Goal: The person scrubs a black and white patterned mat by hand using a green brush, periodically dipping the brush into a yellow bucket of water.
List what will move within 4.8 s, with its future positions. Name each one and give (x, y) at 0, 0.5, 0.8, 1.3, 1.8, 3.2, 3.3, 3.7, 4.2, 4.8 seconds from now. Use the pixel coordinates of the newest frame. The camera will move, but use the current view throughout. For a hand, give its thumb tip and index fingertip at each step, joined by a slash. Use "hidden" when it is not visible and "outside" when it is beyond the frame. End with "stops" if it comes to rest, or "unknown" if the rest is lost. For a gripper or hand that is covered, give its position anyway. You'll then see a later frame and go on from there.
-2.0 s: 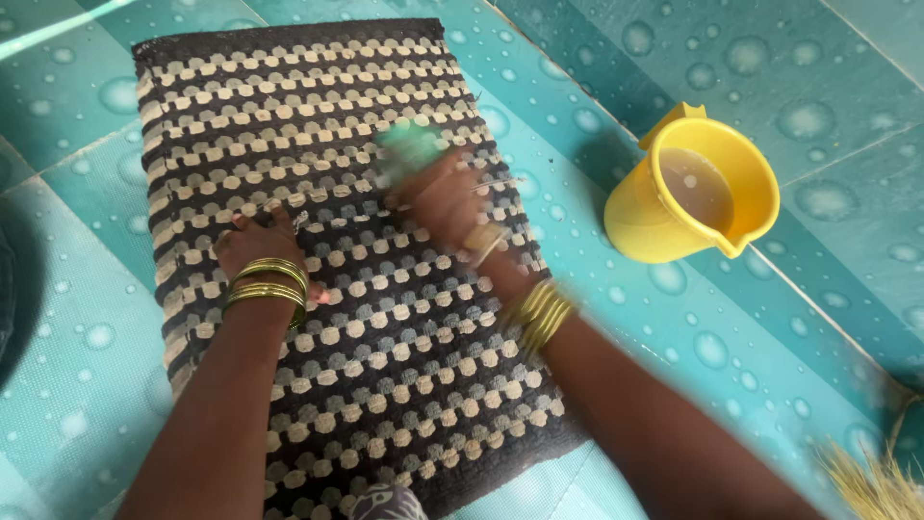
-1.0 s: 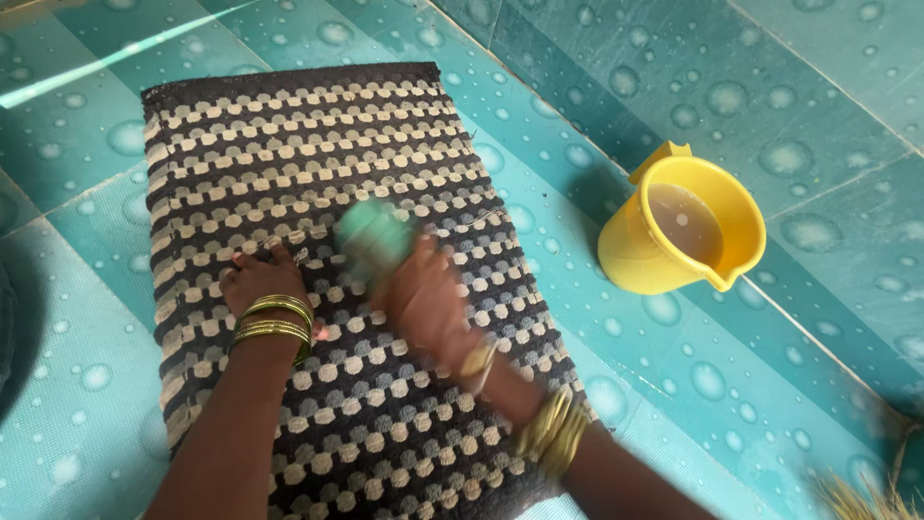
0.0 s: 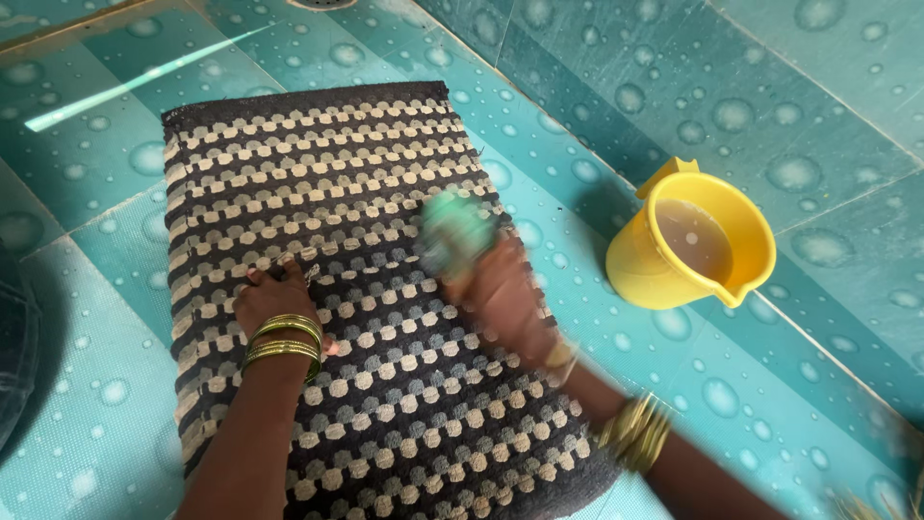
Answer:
green scrub brush: (458, 235) (421, 211) (508, 204) (448, 221) (414, 244) (475, 207) (396, 278) (496, 221) (509, 227) (553, 252)
black and white patterned mat: (361, 293) (361, 293) (361, 293) (361, 293) (361, 293) (361, 293) (361, 293) (361, 293) (377, 285) (387, 309)
left hand: (340, 350)/(286, 255) (336, 348)/(283, 252) (339, 349)/(285, 252) (338, 348)/(284, 252) (335, 339)/(286, 246) (342, 348)/(287, 250) (341, 347)/(289, 251) (292, 320)/(230, 279) (231, 334)/(191, 335) (246, 400)/(213, 404)
right hand: (469, 292)/(488, 245) (425, 264)/(411, 219) (491, 253)/(489, 202) (450, 246)/(468, 205) (424, 287)/(407, 234) (461, 249)/(469, 211) (416, 317)/(398, 259) (488, 230)/(503, 207) (498, 232)/(513, 207) (550, 276)/(555, 235)

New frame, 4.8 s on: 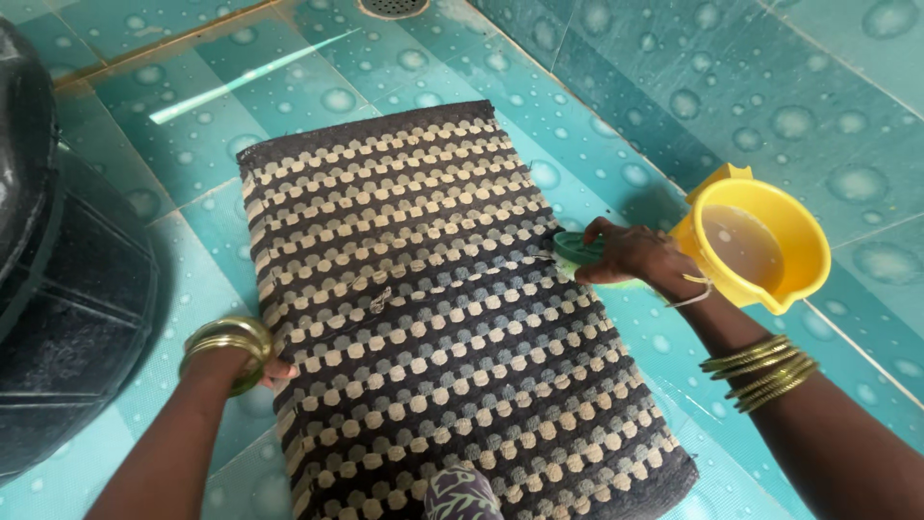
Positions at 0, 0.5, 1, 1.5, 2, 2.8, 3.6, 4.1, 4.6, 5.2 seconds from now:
green scrub brush: (589, 257) (803, 179) (744, 250) (723, 241) (863, 225) (292, 286) (484, 198) (516, 207) (492, 216) (511, 203)
left hand: (296, 372)/(268, 373) (470, 227)/(461, 193) (688, 251)/(746, 220) (688, 254)/(721, 234) (492, 249)/(493, 191) (286, 348)/(194, 277) (289, 356)/(245, 284) (291, 356)/(213, 275) (293, 363)/(232, 274) (290, 359)/(249, 273)
right hand: (585, 281)/(593, 241) (777, 185)/(808, 163) (722, 251)/(728, 248) (707, 250)/(707, 228) (836, 219)/(844, 198) (328, 314)/(265, 289) (468, 226)/(472, 204) (502, 235)/(486, 188) (495, 246)/(479, 206) (490, 235)/(485, 189)

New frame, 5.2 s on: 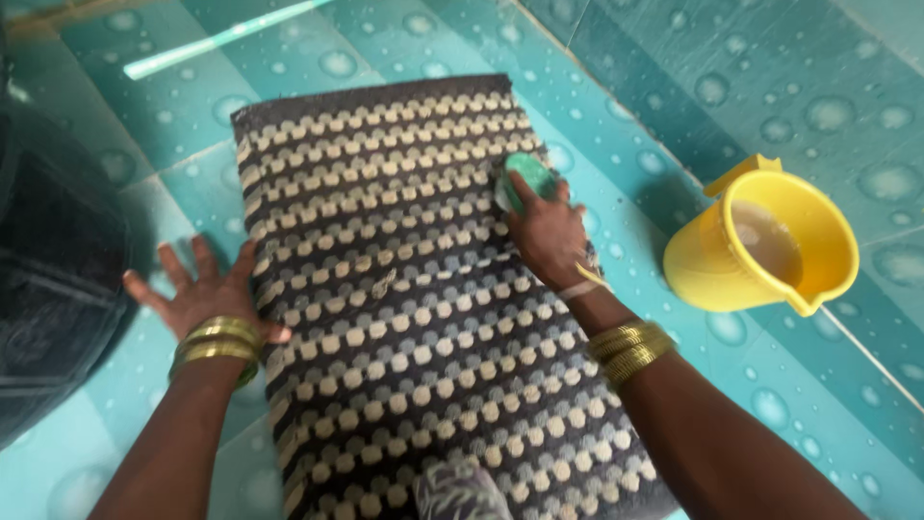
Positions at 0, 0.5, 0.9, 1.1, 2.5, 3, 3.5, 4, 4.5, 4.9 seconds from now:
green scrub brush: (528, 185) (519, 192) (394, 213) (489, 172) (330, 224) (317, 227) (301, 242) (325, 223) (330, 232) (465, 188)
left hand: (289, 339)/(248, 246) (282, 343)/(250, 251) (284, 339)/(252, 242) (286, 338)/(254, 242) (279, 340)/(257, 233) (286, 338)/(263, 235) (286, 342)/(260, 240) (283, 347)/(264, 243) (282, 346)/(263, 241) (280, 344)/(247, 241)
right hand: (504, 218)/(502, 169) (504, 210)/(506, 172) (406, 241)/(399, 210) (480, 205)/(473, 157) (367, 273)/(323, 232) (339, 263)/(300, 221) (323, 266)/(296, 218) (347, 265)/(353, 203) (360, 283)/(337, 248) (454, 233)/(450, 175)

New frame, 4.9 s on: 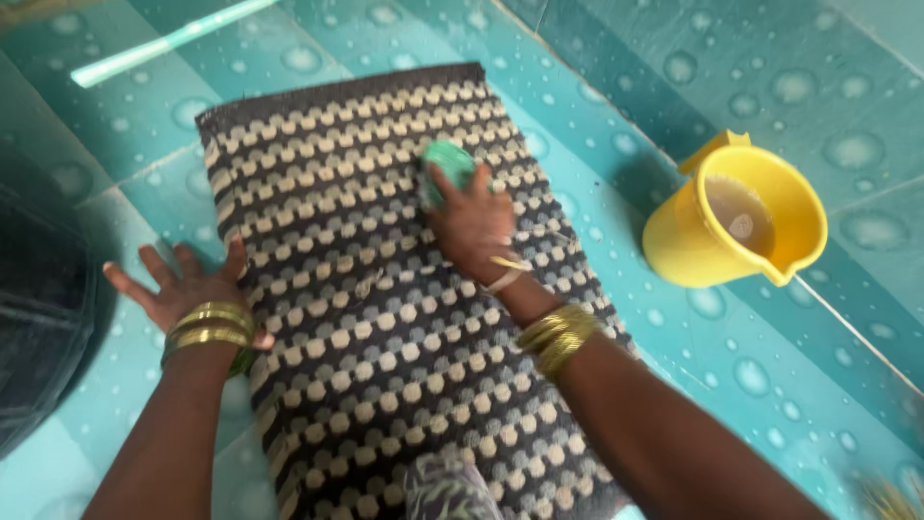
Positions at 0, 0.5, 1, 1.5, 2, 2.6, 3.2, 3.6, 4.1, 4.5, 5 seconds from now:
green scrub brush: (450, 173) (462, 173) (449, 193) (421, 192) (341, 224) (408, 191) (433, 180) (328, 233) (306, 261) (401, 182) (446, 168)
right hand: (443, 220)/(434, 161) (445, 208)/(438, 154) (459, 239)/(435, 187) (434, 234)/(403, 189) (362, 252)/(329, 223) (432, 223)/(402, 180) (438, 217)/(417, 165) (346, 274)/(339, 223) (319, 292)/(320, 231) (395, 208)/(426, 189) (437, 214)/(450, 162)

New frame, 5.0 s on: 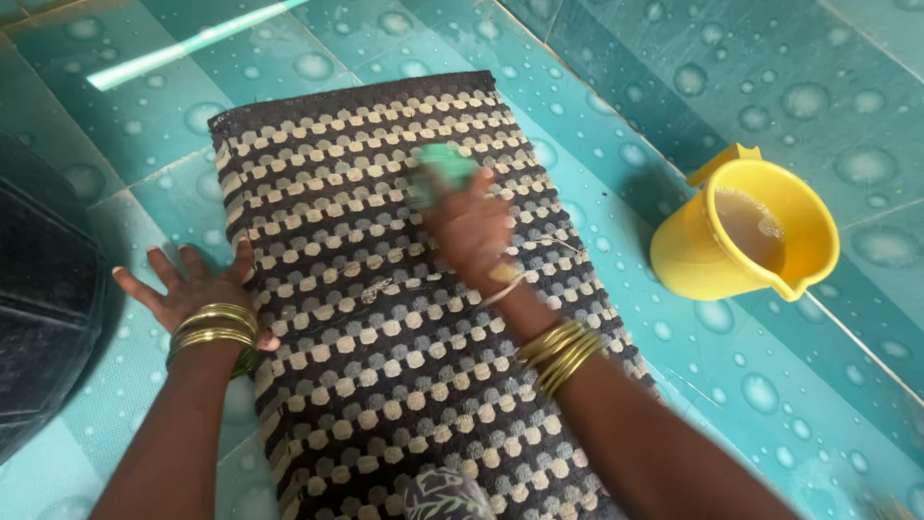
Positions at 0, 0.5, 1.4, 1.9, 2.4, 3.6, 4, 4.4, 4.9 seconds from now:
green scrub brush: (445, 176) (477, 176) (378, 231) (357, 248) (564, 160) (771, 247) (829, 234) outside (390, 211)
left hand: (274, 347)/(245, 243) (275, 350)/(242, 242) (269, 351)/(239, 248) (253, 359)/(218, 256) (327, 325)/(302, 234) (752, 264)/(756, 241) (656, 265)/(693, 205) (382, 312)/(353, 216) (381, 314)/(351, 218)
right hand: (435, 222)/(449, 170) (456, 204)/(455, 152) (395, 281)/(366, 238) (376, 298)/(365, 252) (563, 181)/(574, 140) (741, 252)/(747, 218) (823, 244)/(827, 214) outside/(903, 108) (383, 258)/(369, 210)

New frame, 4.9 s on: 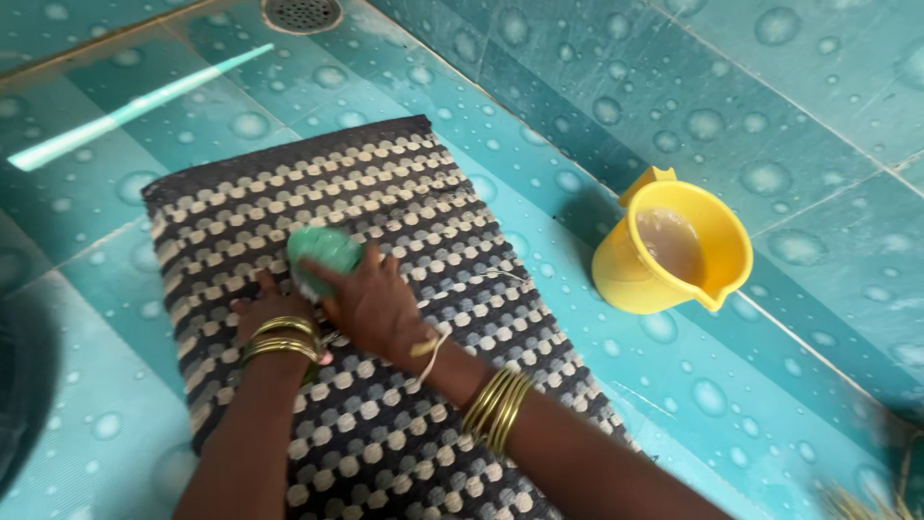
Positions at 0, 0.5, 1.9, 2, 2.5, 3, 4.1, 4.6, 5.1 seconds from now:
green scrub brush: (328, 261) (448, 202) (476, 209) (419, 212) (453, 202) (451, 209) (436, 215) (407, 214) (425, 204)
right hand: (325, 307)/(307, 263) (459, 245)/(475, 199) (455, 235)/(454, 189) (416, 252)/(405, 201) (432, 244)/(433, 197) (432, 240)/(433, 194) (433, 252)/(422, 212) (407, 249)/(396, 207) (420, 248)/(407, 195)

